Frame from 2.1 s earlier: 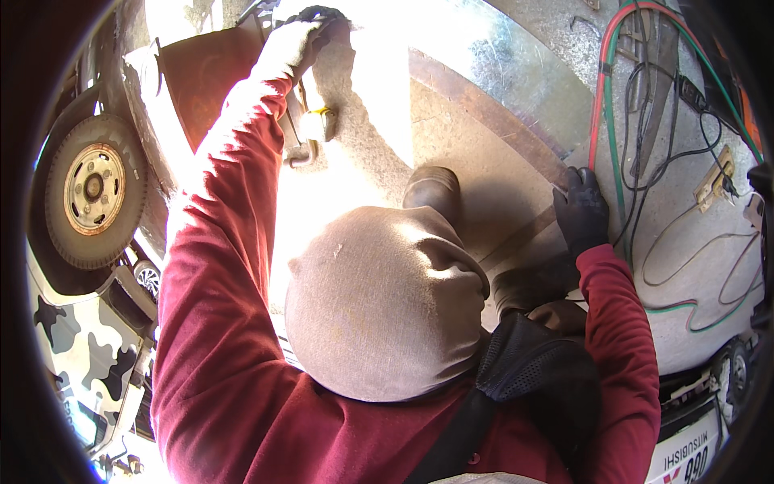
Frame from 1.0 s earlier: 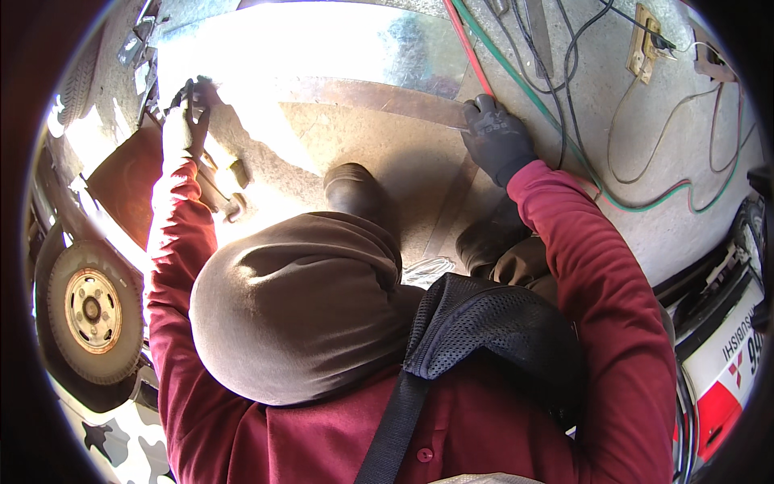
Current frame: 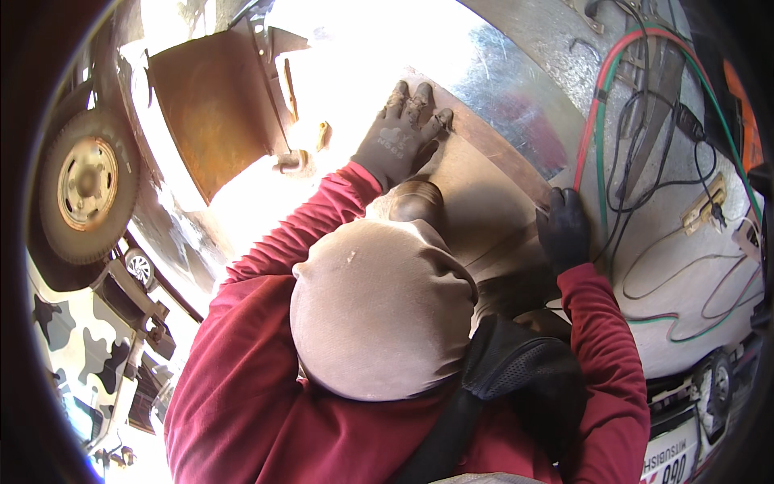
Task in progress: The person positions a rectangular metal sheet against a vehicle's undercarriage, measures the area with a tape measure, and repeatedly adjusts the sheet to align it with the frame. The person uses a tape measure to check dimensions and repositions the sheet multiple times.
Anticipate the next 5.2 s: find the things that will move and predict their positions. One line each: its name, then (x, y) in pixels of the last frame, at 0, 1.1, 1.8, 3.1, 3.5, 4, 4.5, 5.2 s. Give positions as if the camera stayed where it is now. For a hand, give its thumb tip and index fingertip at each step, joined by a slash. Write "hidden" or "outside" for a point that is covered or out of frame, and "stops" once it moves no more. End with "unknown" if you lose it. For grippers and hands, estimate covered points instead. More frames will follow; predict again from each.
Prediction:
rusty L-shaped steel square: (478, 133) (462, 132) (475, 132) (482, 144) (484, 147) (492, 144) (486, 138) (482, 133)
thin metal scriber pen: hidden hidden (510, 134) (436, 75) (422, 68) (574, 210) (546, 181) (557, 193)
left hand: (437, 141)/(450, 109) (440, 144)/(451, 114) (441, 139)/(451, 109) (437, 146)/(449, 110) (439, 145)/(443, 111) (436, 144)/(448, 108) (434, 142)/(449, 106) (413, 97)/(417, 59)
right hand: (544, 210)/(554, 194) (400, 54)/(404, 44) (527, 160)/(521, 136) (458, 97)/(450, 71) (441, 84)/(430, 62) (585, 235)/(582, 209) (553, 197)/(554, 166) (564, 215)/(568, 196)

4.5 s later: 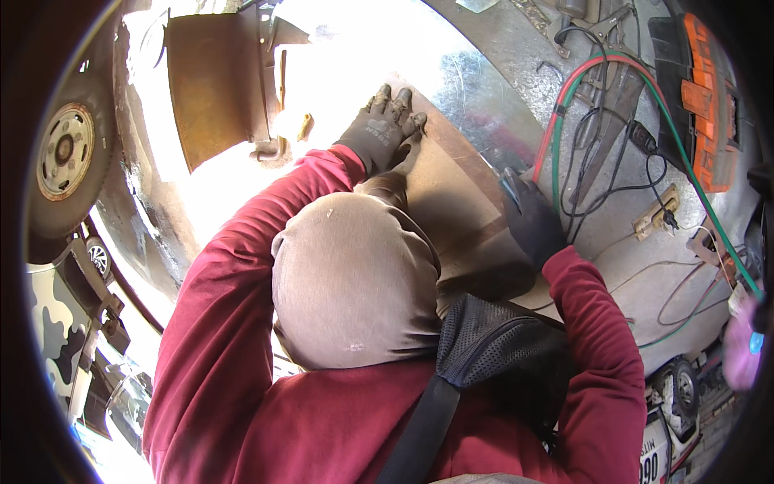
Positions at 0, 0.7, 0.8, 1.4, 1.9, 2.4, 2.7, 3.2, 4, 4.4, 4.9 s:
long galvanized metal sheet: (421, 51) (421, 51) (421, 51) (421, 51) (421, 51) (445, 85) (428, 84) (350, 7) (445, 93) (427, 88) (421, 84)
rusty L-shaped steel square: (453, 143) (452, 137) (451, 136) (439, 153) (461, 171) stops
thin metal scriber pen: (505, 184) (514, 198) (509, 197) (496, 212) (536, 165) (506, 184) (507, 197) (528, 199) (558, 203) (611, 252) hidden
left hand: (406, 144)/(423, 113) (392, 101)/(401, 67) (387, 99)/(397, 67) (357, 140)/(356, 117) (305, 123)/(291, 94) (455, 56)/(466, 27) (456, 60)/(455, 39) (459, 45)/(437, 19) (472, 52)/(450, 31) (346, 62)/(342, 45) (310, 129)/(283, 104)
right hand: (511, 198)/(513, 172) (520, 218)/(525, 202) (515, 218)/(519, 202) (504, 219)/(507, 209) (530, 183)/(542, 161) (508, 198)/(519, 170) (510, 209)/(520, 185) (539, 191)/(550, 169) (571, 210)/(565, 207) (603, 267)/(604, 264) (610, 284)/(606, 272)

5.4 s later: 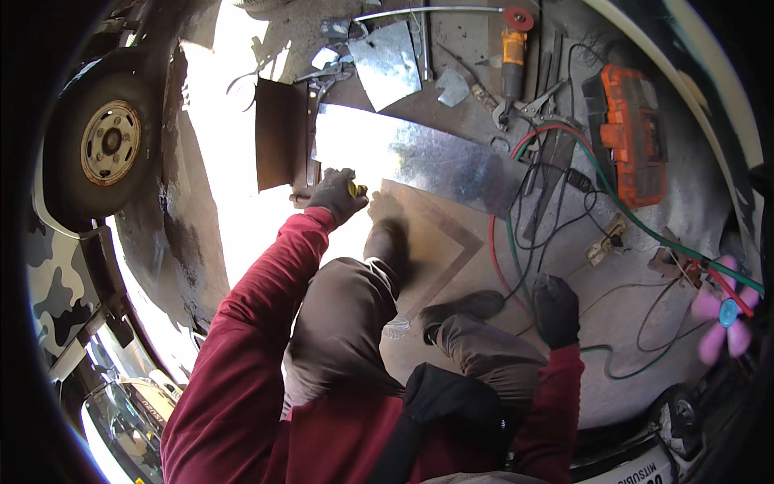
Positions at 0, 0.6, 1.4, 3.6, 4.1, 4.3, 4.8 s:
yellow tape measure: (354, 190) outside hidden hidden hidden hidden hidden
left hand: (364, 196)/(352, 176) (542, 430)/(561, 379) unknown
right hand: (541, 287)/(540, 280) outside unknown

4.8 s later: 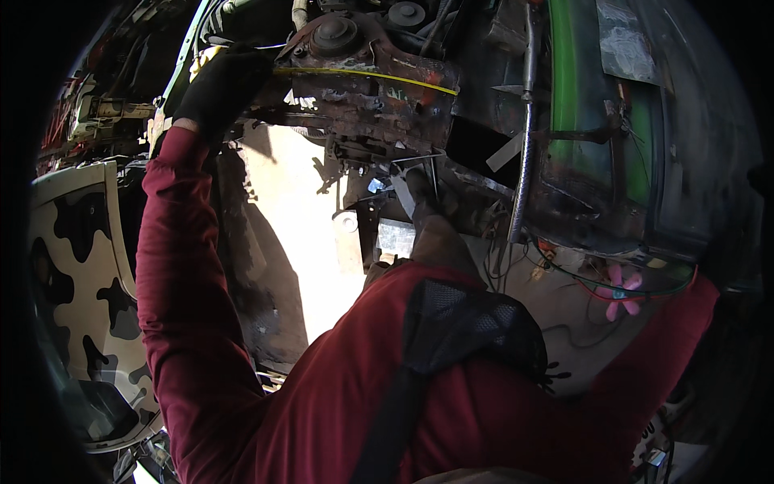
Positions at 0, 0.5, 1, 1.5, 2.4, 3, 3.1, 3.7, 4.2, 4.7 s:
yellow tape measure: (260, 71) (267, 67) (269, 66) (211, 92) (197, 107) (206, 105) (205, 105) (216, 101) stops
left hand: (259, 72)/(268, 67) (265, 71)/(269, 65) (271, 65)/(265, 74) (211, 104)/(220, 85) (193, 115)/(198, 105) (207, 123)/(206, 100) (208, 123)/(209, 100) (190, 67)/(202, 57) (191, 61)/(204, 56) (188, 60)/(202, 59)
right hand: (736, 214)/(745, 200) (509, 194)/(505, 153) (461, 97)/(454, 82) (471, 113)/(465, 97) (474, 137)/(466, 121) (474, 134)/(469, 121) (474, 134)/(470, 122) (487, 130)/(480, 124) (482, 128)/(479, 123) (476, 126)/(478, 120)

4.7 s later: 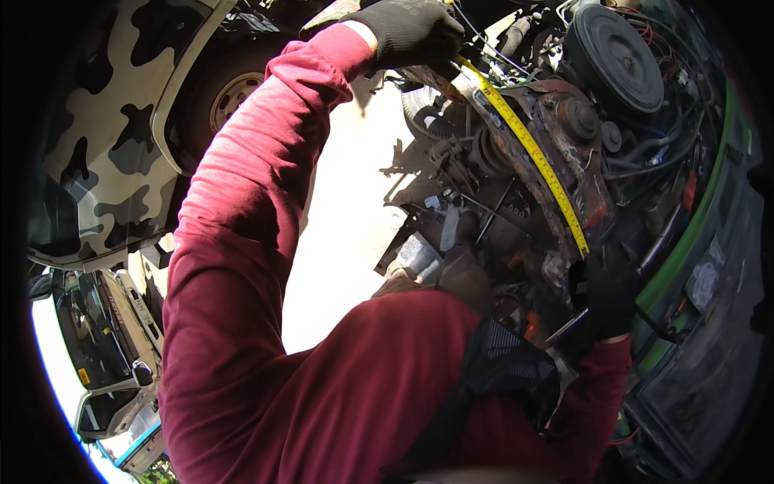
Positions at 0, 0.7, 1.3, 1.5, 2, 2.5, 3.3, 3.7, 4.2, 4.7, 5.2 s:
yellow tape measure: (450, 52) (454, 49) (454, 51) (454, 51) (455, 50) (453, 51) (455, 51) (453, 51) (451, 51) (451, 52) (353, 92)
left hand: outside/(472, 10) outside/(467, 9) outside/(463, 10) outside/(462, 9) outside/(466, 6) (450, 48)/(444, 44) (453, 47)/(447, 43) (448, 51)/(444, 45) (447, 52)/(438, 47) (449, 48)/(444, 43) (351, 93)/(353, 80)
right hand: (593, 257)/(597, 254) (594, 258)/(595, 256) (596, 269)/(595, 264) (596, 269)/(595, 263) (594, 266)/(593, 259) (593, 262)/(593, 257) (592, 263)/(591, 260) (591, 264)/(591, 262) (590, 265)/(592, 265) (591, 268)/(593, 266) (554, 293)/(567, 291)

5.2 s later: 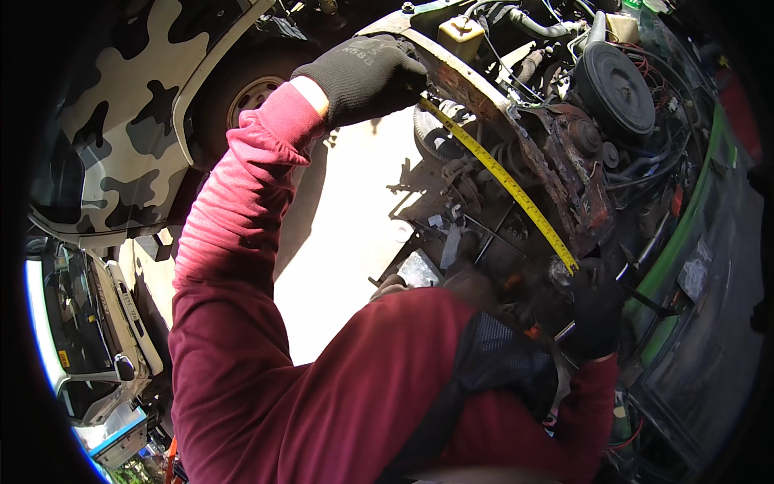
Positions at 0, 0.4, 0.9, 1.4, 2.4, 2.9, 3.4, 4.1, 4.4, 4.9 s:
yellow tape measure: (412, 93) (337, 259) (352, 349) (348, 393) (396, 288) (414, 282) (437, 280) stops
thin metal scriber pen: (629, 257) (515, 357) (431, 405) (398, 421) (472, 305) (472, 345) (474, 360) (470, 356) (467, 352) (458, 336)
left hand: (410, 94)/(413, 84) (342, 265)/(339, 257) (355, 353)/(352, 349) (352, 397)/(348, 396) (403, 288)/(399, 289) (416, 286)/(415, 283) (436, 283)/(435, 279) (444, 284)/(442, 278) stops
right hand: (567, 282)/(579, 279) (503, 366)/(510, 349) (431, 409)/(433, 401) (396, 422)/(397, 421) (469, 309)/(475, 298) (470, 344)/(473, 340) (471, 359)/(472, 355) (468, 355)/(469, 352) (465, 352)/(468, 348) (454, 336)/(460, 331)

